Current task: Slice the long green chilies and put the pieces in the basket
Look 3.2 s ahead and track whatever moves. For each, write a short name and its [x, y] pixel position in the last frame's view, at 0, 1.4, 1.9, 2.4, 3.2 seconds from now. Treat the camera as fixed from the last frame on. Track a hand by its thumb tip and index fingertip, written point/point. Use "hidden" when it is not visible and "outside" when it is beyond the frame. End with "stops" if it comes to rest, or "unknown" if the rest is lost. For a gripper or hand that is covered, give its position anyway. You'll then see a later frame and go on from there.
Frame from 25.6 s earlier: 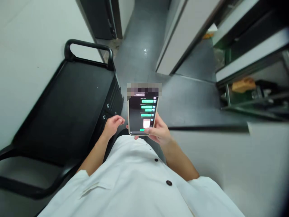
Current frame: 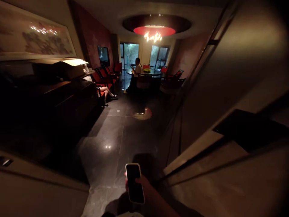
smartphone in a light case: [135, 183] [121, 84] [116, 79] [117, 74] [117, 72]
right hand: [136, 182]/[126, 177] [123, 81]/[119, 84] [117, 77]/[116, 79] [118, 73]/[117, 74] [117, 71]/[117, 71]

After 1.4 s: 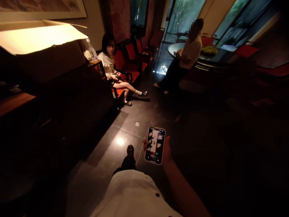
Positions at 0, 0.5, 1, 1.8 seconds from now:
smartphone in a light case: [155, 145] [145, 93] [152, 71] [152, 63]
right hand: [168, 136]/[148, 138] [149, 86]/[145, 90] [153, 69]/[152, 69] [154, 60]/[153, 61]

